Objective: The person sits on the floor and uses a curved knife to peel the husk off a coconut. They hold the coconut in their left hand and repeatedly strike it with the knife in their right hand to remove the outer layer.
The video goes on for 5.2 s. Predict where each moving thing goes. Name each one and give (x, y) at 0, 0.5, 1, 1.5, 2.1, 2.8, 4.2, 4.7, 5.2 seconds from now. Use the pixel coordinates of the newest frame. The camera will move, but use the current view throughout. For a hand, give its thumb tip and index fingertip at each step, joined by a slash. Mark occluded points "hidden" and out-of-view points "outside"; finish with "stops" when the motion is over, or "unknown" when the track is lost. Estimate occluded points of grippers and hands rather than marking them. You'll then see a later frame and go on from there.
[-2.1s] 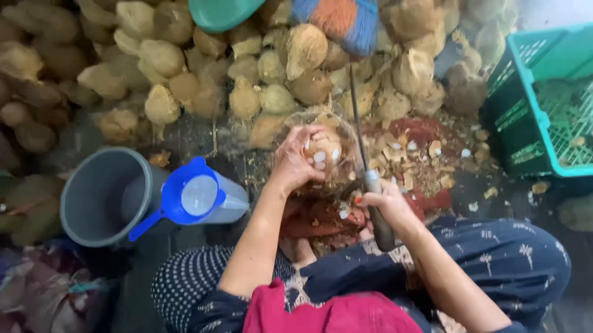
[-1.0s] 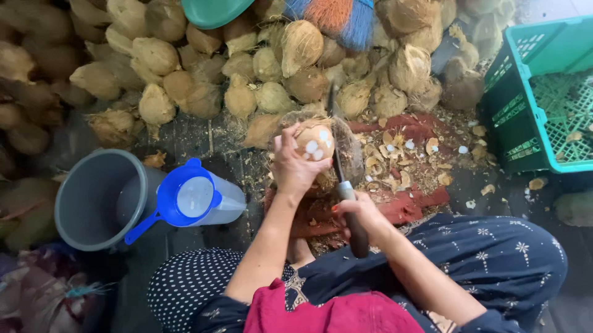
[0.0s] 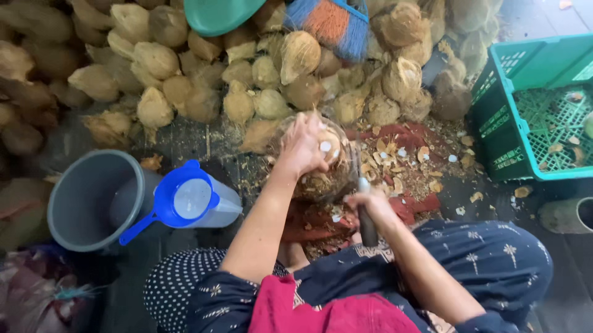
curved knife: (359, 174) (341, 163) (339, 169) (347, 166) (344, 175) (330, 166) (330, 164) (339, 166) (344, 153)
partly peeled coconut with white patches: (322, 146) (317, 143) (310, 151) (311, 150) (309, 150) (311, 153) (318, 153) (315, 158) (319, 159)
left hand: (327, 171)/(319, 129) (326, 162)/(311, 124) (323, 171)/(301, 136) (324, 169)/(298, 138) (325, 166)/(289, 134) (333, 175)/(302, 132) (332, 178)/(311, 138) stops
right hand: (349, 203)/(352, 206) (330, 207)/(336, 208) (332, 204)/(337, 205) (336, 206)/(341, 208) (337, 213)/(342, 210) (334, 223)/(338, 209) (332, 219)/(340, 206) (333, 215)/(338, 212) (341, 226)/(351, 215)

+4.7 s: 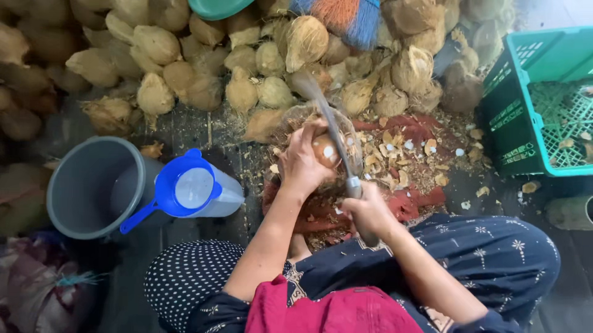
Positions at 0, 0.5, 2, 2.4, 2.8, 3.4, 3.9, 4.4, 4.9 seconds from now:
curved knife: (345, 159) (352, 146) (365, 158) (338, 177) (355, 164) (368, 151) (366, 142) (350, 174) (354, 177)
partly peeled coconut with white patches: (321, 150) (324, 152) (308, 148) (292, 144) (292, 140) (313, 139) (306, 140) (315, 140) (316, 142)
left hand: (332, 174)/(321, 126) (331, 176)/(319, 128) (326, 177)/(293, 126) (310, 160)/(270, 128) (310, 163)/(279, 123) (325, 162)/(311, 121) (319, 163)/(295, 118) (334, 163)/(303, 115) (327, 166)/(311, 113)
right hand: (338, 210)/(343, 207) (347, 222)/(358, 211) (354, 203)/(357, 191) (339, 218)/(344, 215) (347, 201)/(352, 198) (346, 200)/(358, 197) (334, 198)/(345, 192) (342, 216)/(345, 211) (347, 218)/(349, 213)

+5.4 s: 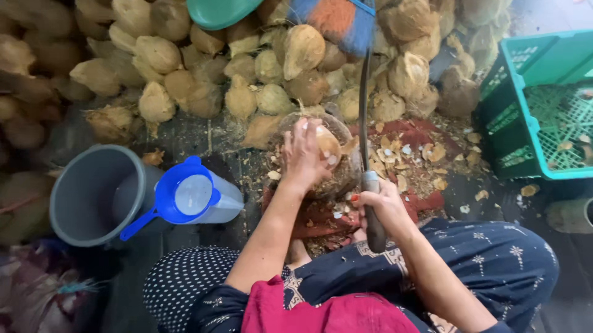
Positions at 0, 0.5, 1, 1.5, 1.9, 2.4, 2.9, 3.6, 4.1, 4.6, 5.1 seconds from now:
curved knife: (364, 153) (354, 155) (348, 178) (343, 177) (356, 166) (349, 154) (339, 181) (343, 157) (353, 160) (335, 155) (361, 157)
partly peeled coconut with white patches: (319, 147) (316, 150) (317, 154) (313, 155) (317, 146) (312, 143) (306, 152) (314, 147) (318, 146) (321, 142) (316, 144)
left hand: (326, 172)/(320, 124) (335, 175)/(310, 129) (340, 173)/(311, 138) (331, 178)/(308, 134) (333, 170)/(315, 122) (329, 169)/(304, 122) (323, 175)/(304, 125) (328, 173)/(316, 127) (327, 176)/(315, 124) (329, 168)/(315, 128) (329, 167)/(309, 124)
right hand: (355, 203)/(360, 196) (350, 215)/(354, 203) (337, 220)/(343, 213) (337, 216)/(341, 213) (343, 204)/(350, 200) (347, 210)/(349, 198) (337, 215)/(342, 212) (337, 202)/(341, 191) (346, 202)/(349, 196) (343, 208)/(346, 195) (347, 204)/(354, 188)

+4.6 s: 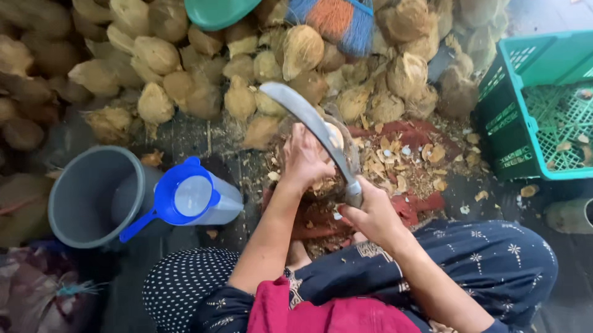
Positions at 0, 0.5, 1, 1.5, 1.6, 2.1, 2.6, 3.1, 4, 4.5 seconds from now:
curved knife: (335, 155) (362, 158) (352, 182) (352, 157) (354, 169) (354, 170) (348, 152) (341, 169) (341, 180) (351, 175)
partly peeled coconut with white patches: (322, 142) (317, 145) (299, 156) (317, 157) (317, 155) (317, 154) (315, 154) (315, 157) (302, 155) (307, 149)
left hand: (329, 169)/(316, 129) (330, 167)/(310, 125) (316, 163)/(288, 134) (332, 179)/(312, 140) (335, 178)/(309, 138) (329, 175)/(315, 136) (323, 178)/(315, 136) (329, 179)/(315, 140) (319, 179)/(291, 126) (320, 175)/(306, 126)
right hand: (344, 209)/(347, 196) (347, 204)/(354, 189) (344, 210)/(348, 207) (340, 208)/(348, 197) (341, 210)/(351, 204) (343, 208)/(354, 200) (342, 212)/(349, 200) (332, 211)/(337, 204) (336, 218)/(341, 211) (339, 205)/(342, 201)

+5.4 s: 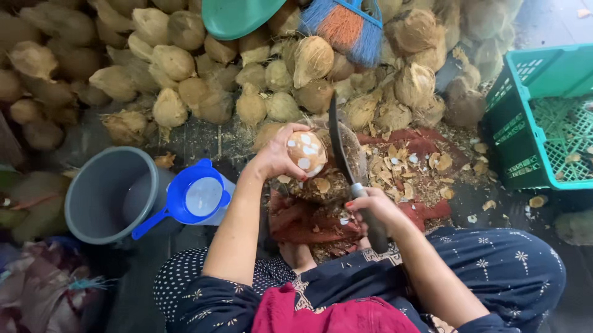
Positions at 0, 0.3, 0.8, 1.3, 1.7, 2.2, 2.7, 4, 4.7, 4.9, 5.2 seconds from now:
curved knife: (347, 173) (330, 160) (348, 160) (350, 167) (346, 152) (346, 179) (352, 171) (351, 155) (380, 146) (341, 182) (346, 177)
partly peeled coconut with white patches: (304, 154) (308, 155) (310, 153) (311, 152) (313, 153) (313, 159) (312, 160) (310, 159) (314, 160) (310, 158) (307, 159)
left hand: (308, 180)/(309, 129) (315, 176)/(310, 129) (314, 178)/(311, 129) (325, 172)/(304, 128) (325, 175)/(306, 131) (324, 173)/(305, 135) (326, 184)/(309, 142) (326, 176)/(300, 140) (331, 178)/(304, 143) (326, 178)/(300, 141) (323, 181)/(305, 139)
right hand: (349, 208)/(350, 205) (330, 209)/(336, 203) (330, 198)/(343, 194) (331, 201)/(341, 196) (342, 216)/(345, 203) (340, 215)/(345, 210) (341, 214)/(347, 207) (340, 209)/(346, 196) (343, 201)/(350, 201) (334, 214)/(337, 218) (342, 209)/(348, 207)

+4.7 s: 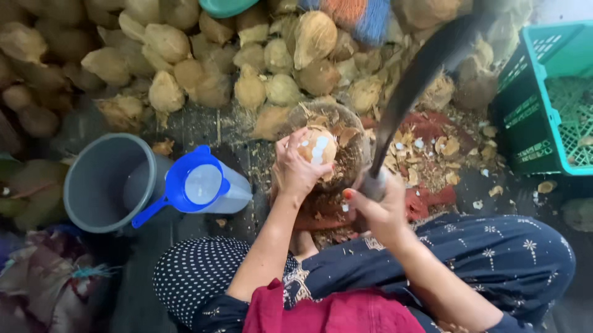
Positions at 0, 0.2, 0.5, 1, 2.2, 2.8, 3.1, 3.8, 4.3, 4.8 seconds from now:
curved knife: (385, 134) (343, 171) (348, 166) (382, 145) (358, 144) (345, 156) (348, 134) (342, 173) (330, 148) (362, 162)
partly peeled coconut with white patches: (315, 148) (310, 146) (307, 147) (318, 145) (313, 144) (315, 145) (313, 146) (311, 145) (308, 146) (300, 148)
left hand: (332, 167)/(304, 131) (327, 167)/(300, 129) (324, 170)/(304, 127) (332, 168)/(311, 127) (327, 170)/(309, 127) (321, 169)/(313, 127) (318, 170)/(312, 130) (320, 167)/(308, 124) (328, 169)/(305, 126) (313, 170)/(291, 128)
right hand: (344, 192)/(352, 192) (335, 204)/(338, 208) (344, 199)/(350, 197) (354, 194)/(365, 189) (342, 196)/(355, 192) (338, 191)/(346, 190) (333, 205)/(347, 197) (332, 201)/(337, 202) (331, 206)/(342, 197) (345, 190)/(352, 188)

